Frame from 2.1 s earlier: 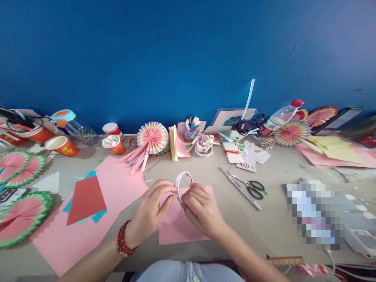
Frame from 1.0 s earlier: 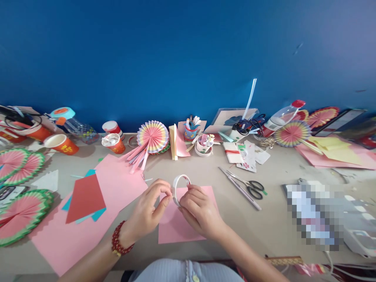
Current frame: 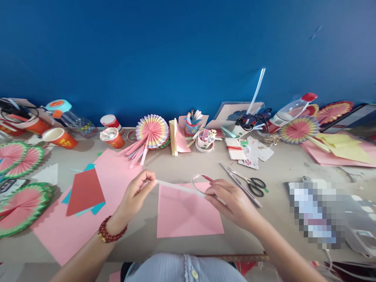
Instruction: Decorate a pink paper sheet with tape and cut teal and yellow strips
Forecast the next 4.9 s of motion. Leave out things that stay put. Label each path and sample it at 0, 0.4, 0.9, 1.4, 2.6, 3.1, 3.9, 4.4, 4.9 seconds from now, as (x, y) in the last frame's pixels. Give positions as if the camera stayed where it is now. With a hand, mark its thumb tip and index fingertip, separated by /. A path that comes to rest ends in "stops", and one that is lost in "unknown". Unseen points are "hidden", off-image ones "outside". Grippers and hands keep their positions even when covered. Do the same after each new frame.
white tape roll: (203, 185) (224, 189) (222, 185) (221, 178) stops
left hand: (154, 180)/(154, 185) (157, 188)/(156, 193) (158, 190)/(157, 193) (158, 188)/(158, 191) stops
right hand: (209, 195)/(208, 198) (224, 190)/(218, 189) (224, 189)/(222, 190) (220, 185)/(218, 189) stops

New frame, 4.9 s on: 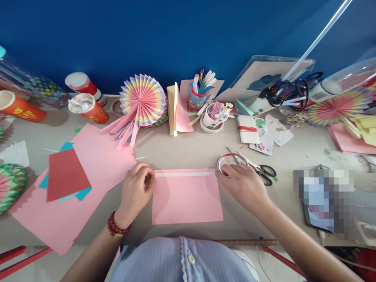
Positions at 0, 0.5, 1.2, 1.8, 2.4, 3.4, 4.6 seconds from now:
left hand: (151, 176)/(153, 178) (151, 176)/(153, 178) (151, 176)/(153, 177) (152, 176)/(153, 177) (152, 176)/(153, 177) (156, 179)/(161, 174) (204, 186)/(212, 183)

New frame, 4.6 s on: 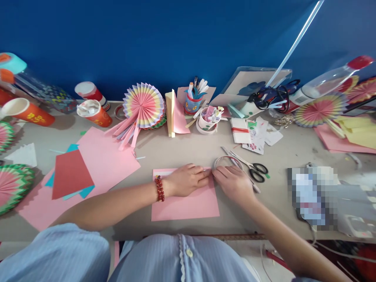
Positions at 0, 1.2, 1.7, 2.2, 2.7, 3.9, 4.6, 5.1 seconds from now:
white tape roll: (227, 166) (212, 181) (215, 189) (234, 193) (238, 198) stops
left hand: (201, 183)/(209, 181) (211, 185)/(208, 185) (169, 185)/(167, 193) (153, 199)/(151, 205) (152, 204)/(151, 211) (152, 209)/(152, 214) stops
right hand: (217, 173)/(216, 176) (218, 190)/(208, 186) (222, 198)/(215, 186) (237, 203)/(231, 198) (235, 207)/(230, 209) stops

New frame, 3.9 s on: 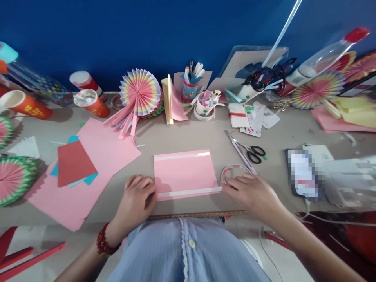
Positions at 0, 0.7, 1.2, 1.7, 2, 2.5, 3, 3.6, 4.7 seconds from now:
left hand: (155, 191)/(154, 196) (155, 192)/(155, 197) (156, 192)/(155, 196) (155, 192)/(155, 196) (156, 192)/(155, 197) (155, 192)/(155, 197) (154, 192)/(151, 195) (200, 205)/(205, 202) (210, 213)/(216, 197)

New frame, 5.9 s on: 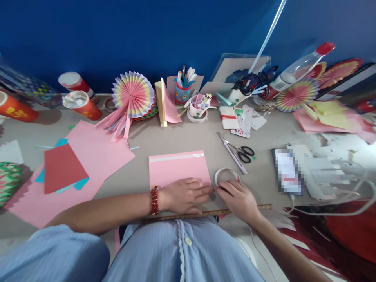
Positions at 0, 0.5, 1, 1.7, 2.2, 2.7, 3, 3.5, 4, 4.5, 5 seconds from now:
white tape roll: (227, 180) (227, 180) (235, 176) (212, 138) (220, 126) stops
small pink paper sheet: (179, 176) (179, 176) (179, 176) (179, 176) (179, 176) (188, 171) (184, 172) (181, 172) stops
left hand: (203, 216)/(210, 196) (203, 217)/(210, 196) (203, 216)/(211, 201) (175, 172)/(181, 165) (171, 183)/(174, 157) (148, 183)/(147, 161) (171, 181)/(172, 153) (161, 195)/(158, 157) (159, 193)/(155, 157) (169, 189)/(166, 157) (168, 188)/(164, 157)
right hand: (222, 190)/(216, 191) (225, 191)/(217, 192) (237, 181)/(233, 179) (212, 146)/(206, 134) (184, 167)/(178, 152) (196, 170)/(198, 149) (191, 171)/(191, 149) (191, 170)/(190, 149) (199, 178)/(199, 159) (187, 183)/(188, 159) (182, 187)/(186, 161)

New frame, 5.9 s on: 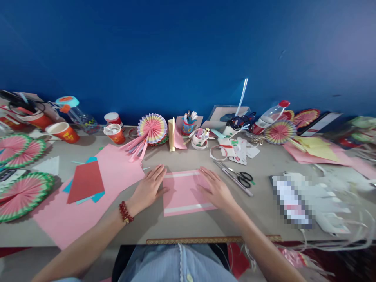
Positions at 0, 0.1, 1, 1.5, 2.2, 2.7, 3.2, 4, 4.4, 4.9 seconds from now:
small pink paper sheet: (188, 192) (188, 192) (191, 197) (182, 185) (190, 182) (183, 185) (183, 187) (182, 182) (176, 194) (181, 202)
left hand: (169, 189)/(168, 171) (169, 184)/(168, 170) (168, 176)/(165, 174) (157, 167)/(156, 173) (160, 169)/(158, 176) (159, 170)/(157, 176) (158, 169)/(156, 175) (156, 166)/(156, 171) (171, 172)/(172, 165) (189, 172)/(186, 176)
right hand: (199, 185)/(197, 170) (184, 182)/(181, 165) (182, 178)/(175, 173) (201, 165)/(201, 166) (210, 159)/(203, 151) (200, 157)/(198, 155) (204, 166)/(200, 160) (206, 161)/(201, 156) (196, 171)/(188, 162) (201, 171)/(198, 171)

